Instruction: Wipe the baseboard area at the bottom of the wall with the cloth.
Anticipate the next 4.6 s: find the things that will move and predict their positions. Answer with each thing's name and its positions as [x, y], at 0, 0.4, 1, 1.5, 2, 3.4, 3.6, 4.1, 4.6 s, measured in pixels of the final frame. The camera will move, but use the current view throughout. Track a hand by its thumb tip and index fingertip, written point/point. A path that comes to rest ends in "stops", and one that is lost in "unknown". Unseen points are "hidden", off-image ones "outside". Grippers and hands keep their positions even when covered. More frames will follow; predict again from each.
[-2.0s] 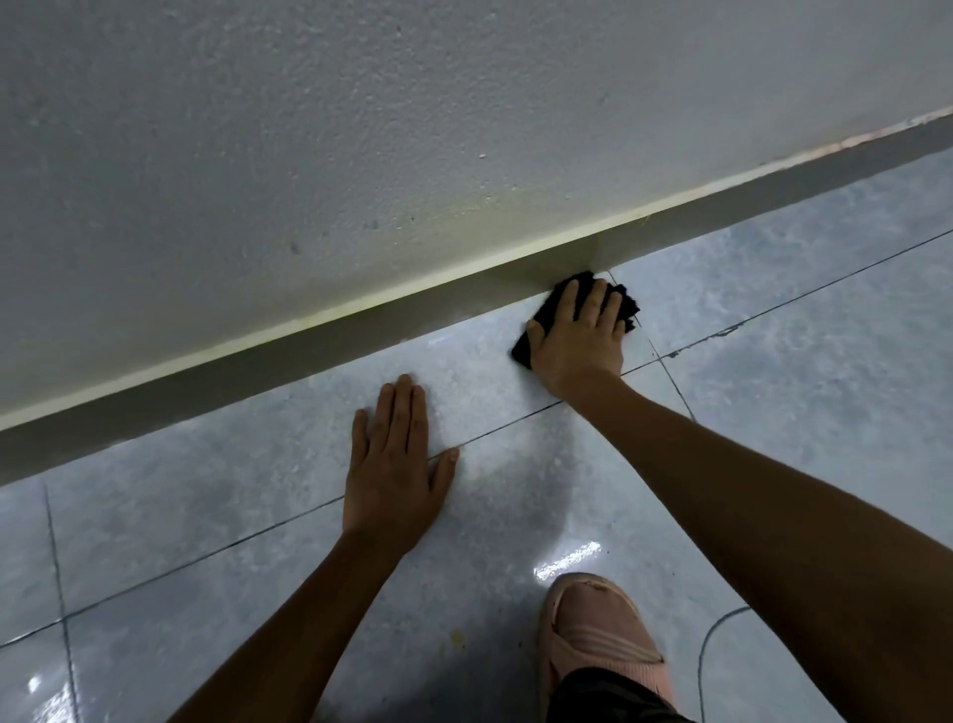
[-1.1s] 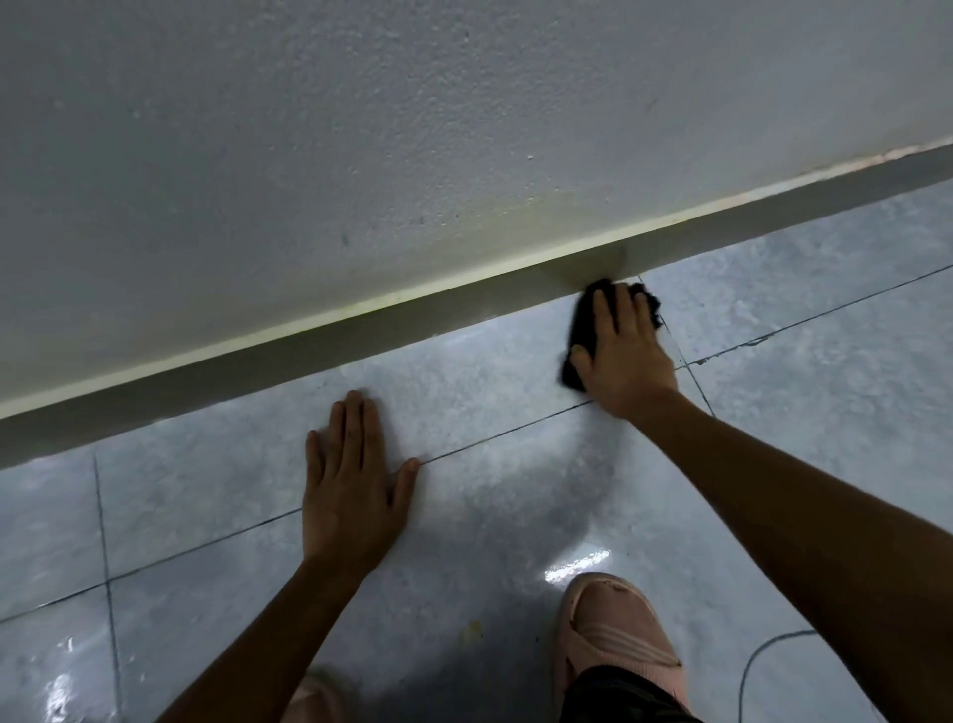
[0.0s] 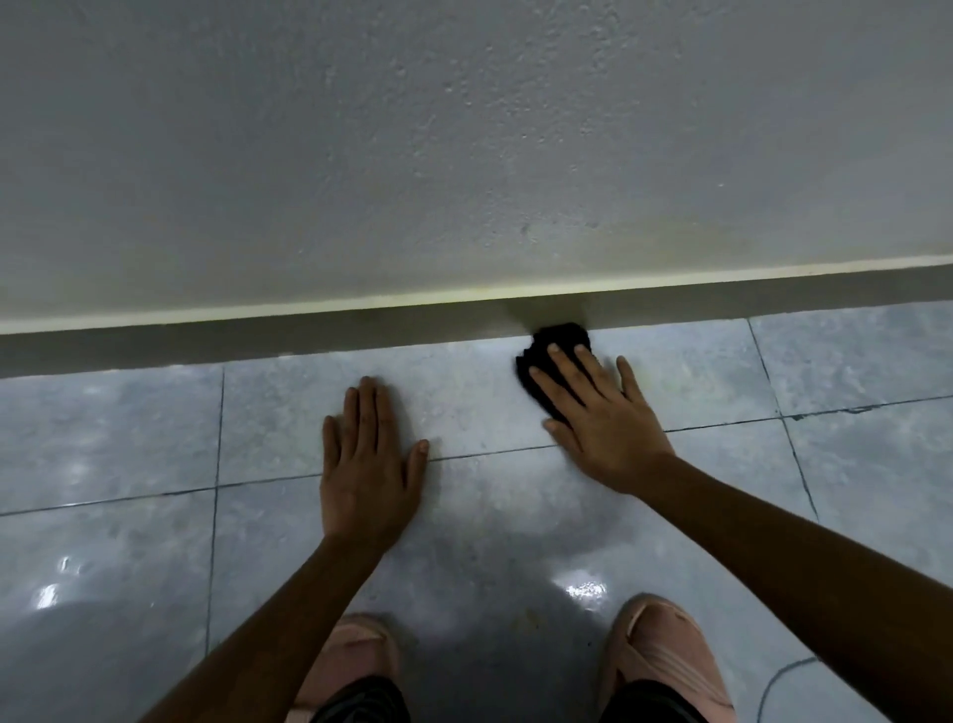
black cloth: [557, 368] [527, 370] [499, 370] [401, 379] [282, 391] [167, 398] [232, 394] [84, 403] [76, 401]
left hand: [422, 439]/[376, 386] [347, 436]/[282, 395] [220, 463]/[146, 434] [175, 455]/[98, 435] [159, 461]/[78, 441] [80, 473]/outside [74, 476]/outside outside outside
right hand: [551, 416]/[540, 368] [533, 426]/[511, 374] [509, 417]/[484, 365] [416, 429]/[383, 382] [291, 444]/[270, 397] [181, 441]/[173, 403] [247, 435]/[221, 397] [102, 449]/[76, 408] [90, 452]/[56, 406]

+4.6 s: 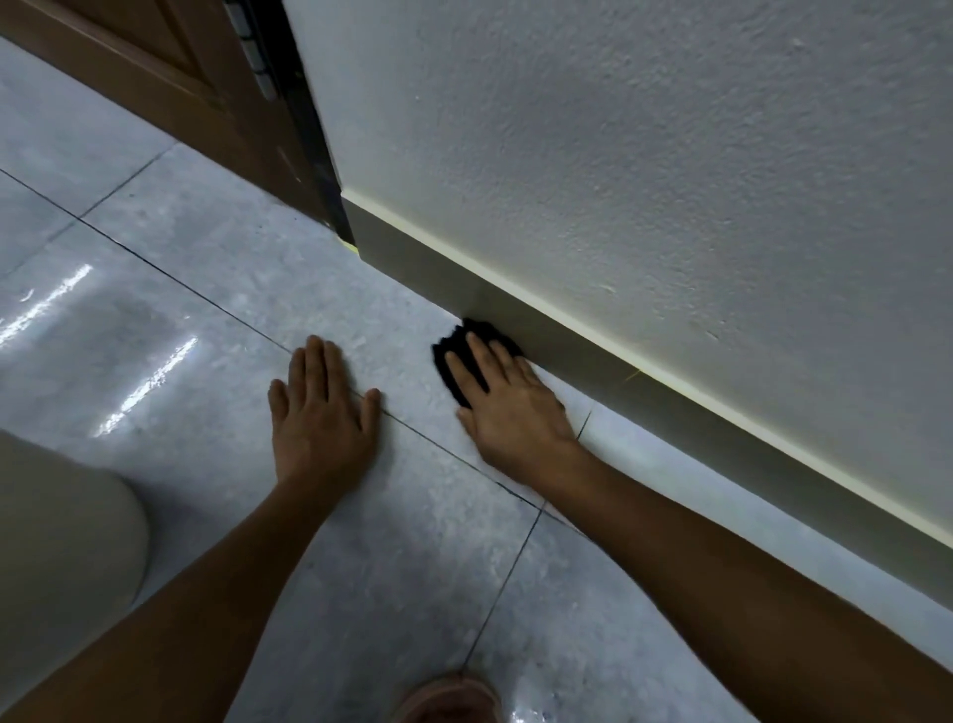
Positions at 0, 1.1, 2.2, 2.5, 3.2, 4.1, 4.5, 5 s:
black cloth: [476, 359] [389, 307] [581, 396] [628, 439] [574, 408] [665, 466] [771, 540] [854, 589]
left hand: [372, 385]/[324, 340] [327, 372]/[277, 329] [483, 421]/[449, 360] [493, 434]/[457, 367] [502, 434]/[463, 370] [592, 486]/[557, 415] [625, 509]/[592, 433] [688, 556]/[663, 475]
right hand: [461, 406]/[458, 351] [397, 351]/[371, 309] [615, 431]/[569, 387] [668, 481]/[612, 433] [596, 446]/[555, 401] [681, 519]/[645, 461] [766, 584]/[734, 522] [854, 643]/[834, 567]

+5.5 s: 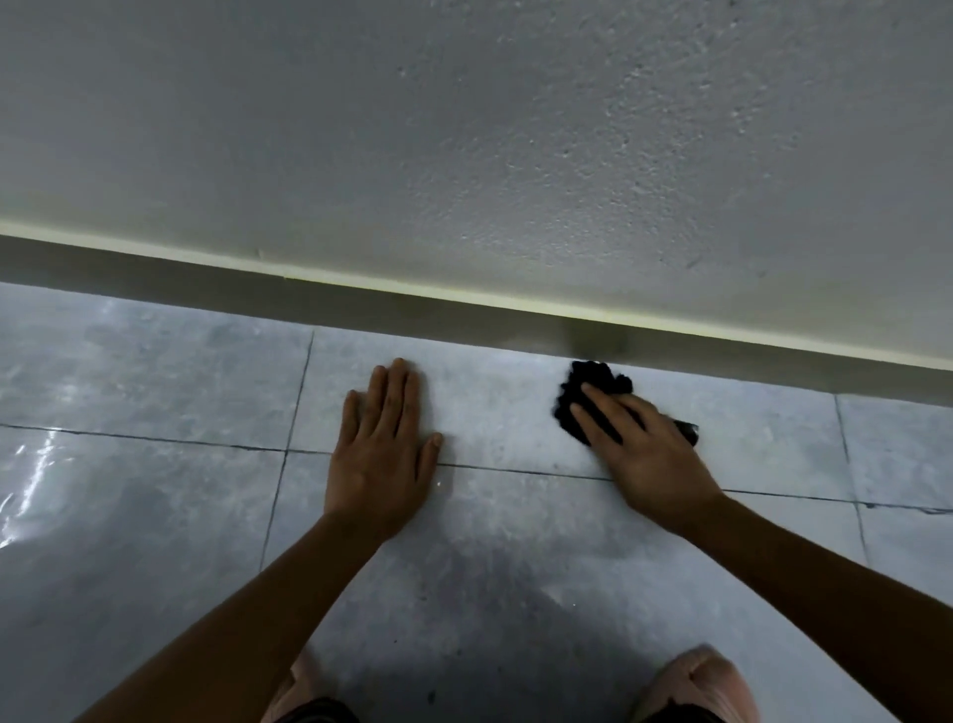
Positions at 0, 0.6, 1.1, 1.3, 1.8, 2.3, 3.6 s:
black cloth: [602, 402] [737, 421] [787, 441] [700, 431] hidden hidden outside
left hand: [439, 431]/[407, 370] [505, 435]/[482, 373] [503, 418]/[486, 358] [471, 377]/[470, 390] unknown
right hand: [616, 443]/[579, 401] [745, 468]/[720, 413] [773, 435]/[769, 390] [685, 417]/[660, 382] unknown

